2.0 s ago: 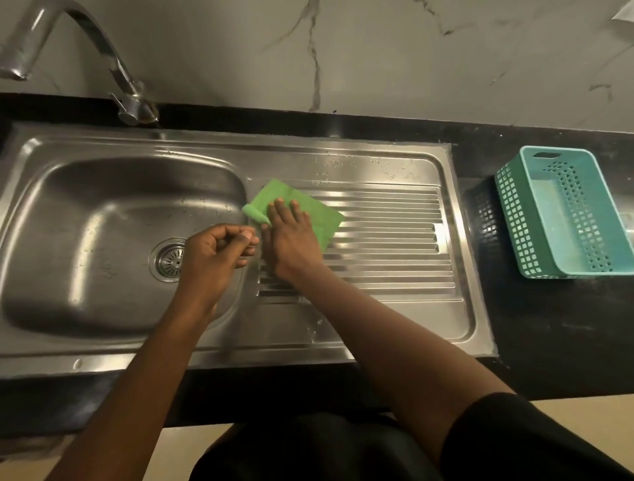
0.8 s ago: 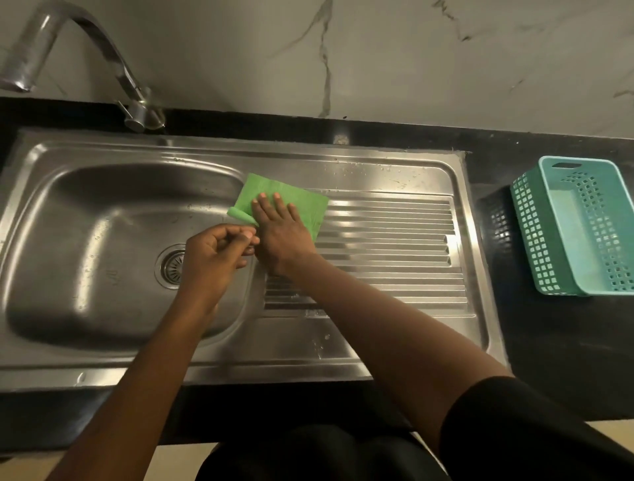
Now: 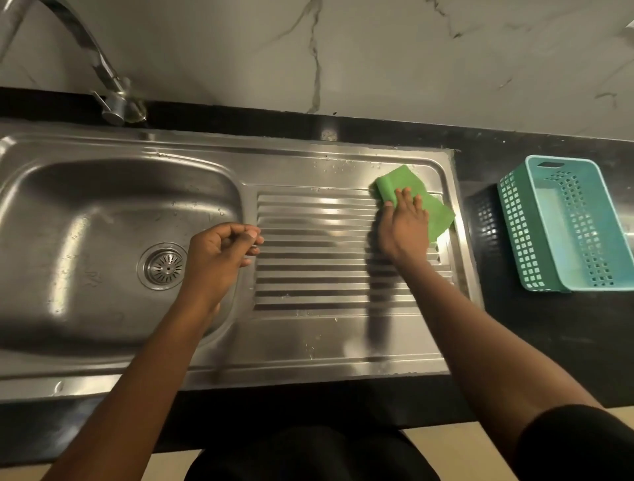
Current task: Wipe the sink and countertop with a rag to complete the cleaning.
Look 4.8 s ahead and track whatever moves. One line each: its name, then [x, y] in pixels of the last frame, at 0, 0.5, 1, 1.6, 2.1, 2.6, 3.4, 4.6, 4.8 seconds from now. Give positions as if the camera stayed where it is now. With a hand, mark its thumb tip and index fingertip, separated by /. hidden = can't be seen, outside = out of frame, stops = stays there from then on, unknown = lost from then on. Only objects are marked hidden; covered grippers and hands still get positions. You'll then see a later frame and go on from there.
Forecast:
green cleaning rag: [414, 198] [280, 191] [362, 192] [461, 170] [410, 164] [278, 160] [428, 168] [361, 172] [265, 154]
left hand: [250, 232]/[256, 232] [239, 247]/[247, 239] [251, 242]/[259, 236] [263, 237]/[273, 231] [267, 245]/[276, 239] [240, 261]/[248, 252] [233, 259]/[243, 251] [218, 262]/[227, 250] [207, 266]/[217, 252]
right hand: [389, 202]/[398, 190] [254, 211]/[258, 188] [351, 217]/[349, 191] [486, 149]/[480, 162] [382, 167]/[398, 151] [248, 179]/[257, 157] [409, 187]/[414, 170] [328, 184]/[340, 166] [237, 178]/[243, 158]

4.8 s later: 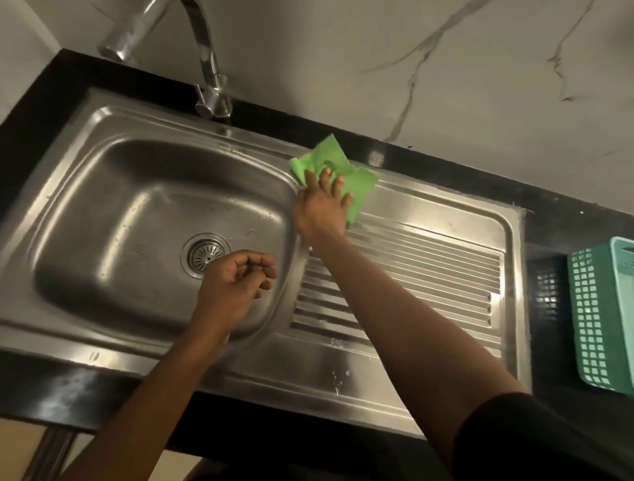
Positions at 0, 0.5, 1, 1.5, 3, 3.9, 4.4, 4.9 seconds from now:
green cleaning rag: [334, 174] [311, 171] [497, 264] [310, 256] [287, 301] [479, 361] [405, 358] [307, 332]
left hand: [258, 273]/[272, 262] [247, 279]/[260, 267] [275, 290]/[292, 283] [299, 311]/[315, 304] [254, 356]/[270, 350] [260, 364]/[280, 360] [241, 354]/[260, 352] [254, 349]/[271, 346]
right hand: [302, 191]/[311, 172] [304, 204]/[301, 177] [490, 292]/[493, 280] [276, 310]/[279, 268] [237, 349]/[250, 300] [474, 393]/[477, 380] [372, 364]/[385, 342] [262, 368]/[268, 326]

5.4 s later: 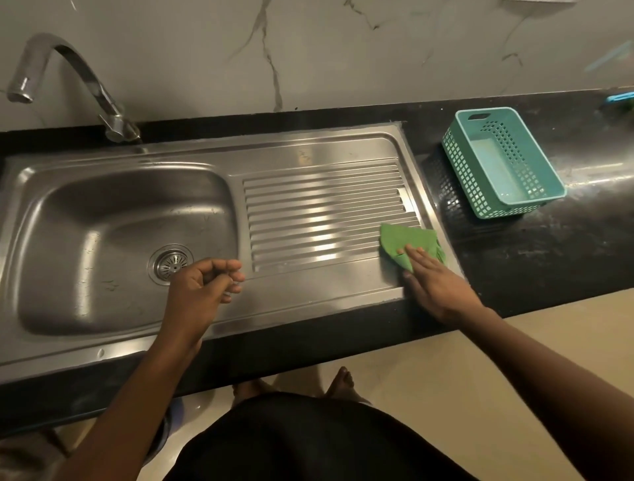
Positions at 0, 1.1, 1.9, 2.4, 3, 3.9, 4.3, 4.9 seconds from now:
green cleaning rag: [411, 245] [331, 287] [419, 194] [425, 247] [254, 297] [151, 331] [14, 355] outside
left hand: [228, 277]/[238, 265] [253, 264]/[265, 254] [253, 287]/[264, 274] [224, 319]/[235, 307] [90, 357]/[94, 344] outside outside outside
right hand: [405, 272]/[403, 247] [335, 303]/[333, 297] [414, 216]/[412, 208] [415, 275]/[416, 261] [231, 329]/[246, 307] [163, 347]/[139, 324] [29, 373]/[1, 350] outside

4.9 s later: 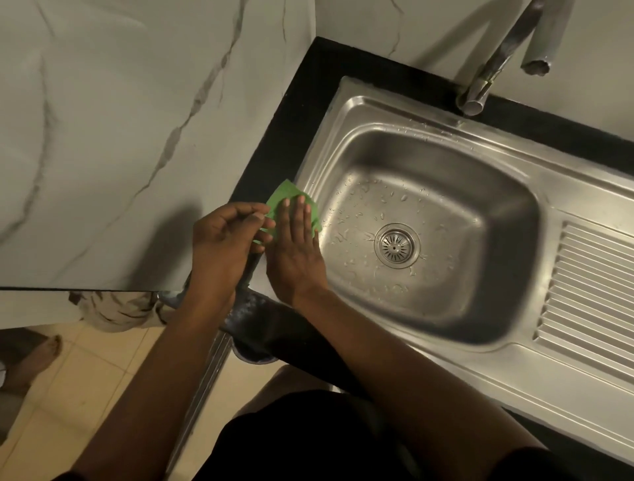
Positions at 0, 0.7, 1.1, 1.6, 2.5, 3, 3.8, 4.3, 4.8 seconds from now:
green cleaning rag: [291, 208] [299, 183] [284, 268] [321, 136] [460, 137] [539, 172] [408, 123] [547, 183] [478, 192]
left hand: [258, 214]/[266, 207] [257, 220]/[266, 213] [280, 207]/[290, 200] [291, 185]/[301, 180] [330, 185]/[344, 178] [343, 201]/[358, 195] [333, 202]/[346, 197] [343, 207]/[357, 201] [329, 205]/[343, 197]
right hand: [270, 238]/[289, 202] [292, 217]/[305, 175] [276, 298]/[273, 258] [307, 155]/[327, 125] [463, 172]/[460, 126] [515, 196]/[546, 168] [420, 150]/[410, 104] [543, 208]/[562, 171] [492, 196]/[488, 181]

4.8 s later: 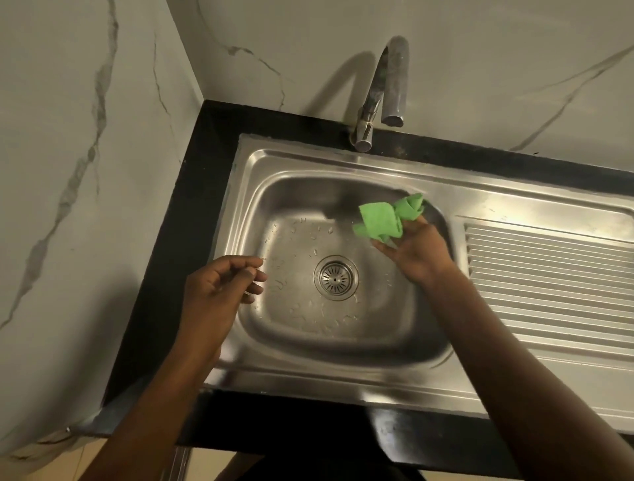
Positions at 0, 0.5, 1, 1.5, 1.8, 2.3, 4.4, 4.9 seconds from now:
green cleaning rag: [388, 218] [270, 199] [247, 299] [321, 349] [379, 353] [361, 354] [383, 354] [405, 241]
left hand: [249, 269]/[260, 260] [206, 279]/[216, 268] [225, 275]/[234, 266] [249, 276]/[261, 267] [261, 284]/[271, 275] [276, 280]/[287, 271] [265, 280]/[276, 272] [262, 272]/[274, 263]
right hand: [400, 220]/[393, 207] [265, 203]/[256, 203] [250, 303]/[248, 310] [318, 350]/[330, 351] [376, 354]/[384, 351] [350, 346]/[354, 350] [383, 368]/[366, 366] [402, 246]/[402, 232]

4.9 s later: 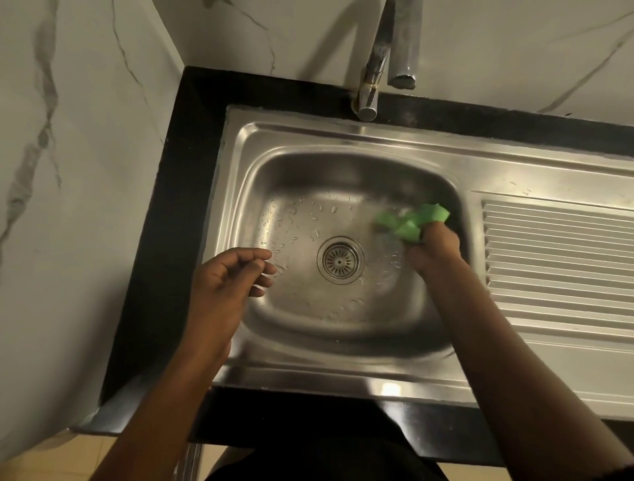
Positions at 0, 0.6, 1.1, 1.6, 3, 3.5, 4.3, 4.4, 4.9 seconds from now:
green cleaning rag: [415, 220] [310, 177] [261, 253] [286, 322] [484, 357] outside outside outside outside
left hand: [256, 263]/[268, 253] [242, 259]/[254, 251] [227, 280]/[236, 271] [241, 286]/[257, 279] [472, 353]/[484, 337] outside outside outside outside
right hand: [412, 226]/[411, 211] [289, 178]/[293, 176] [255, 281]/[255, 253] [300, 325]/[303, 329] [523, 333]/[504, 310] outside outside outside outside

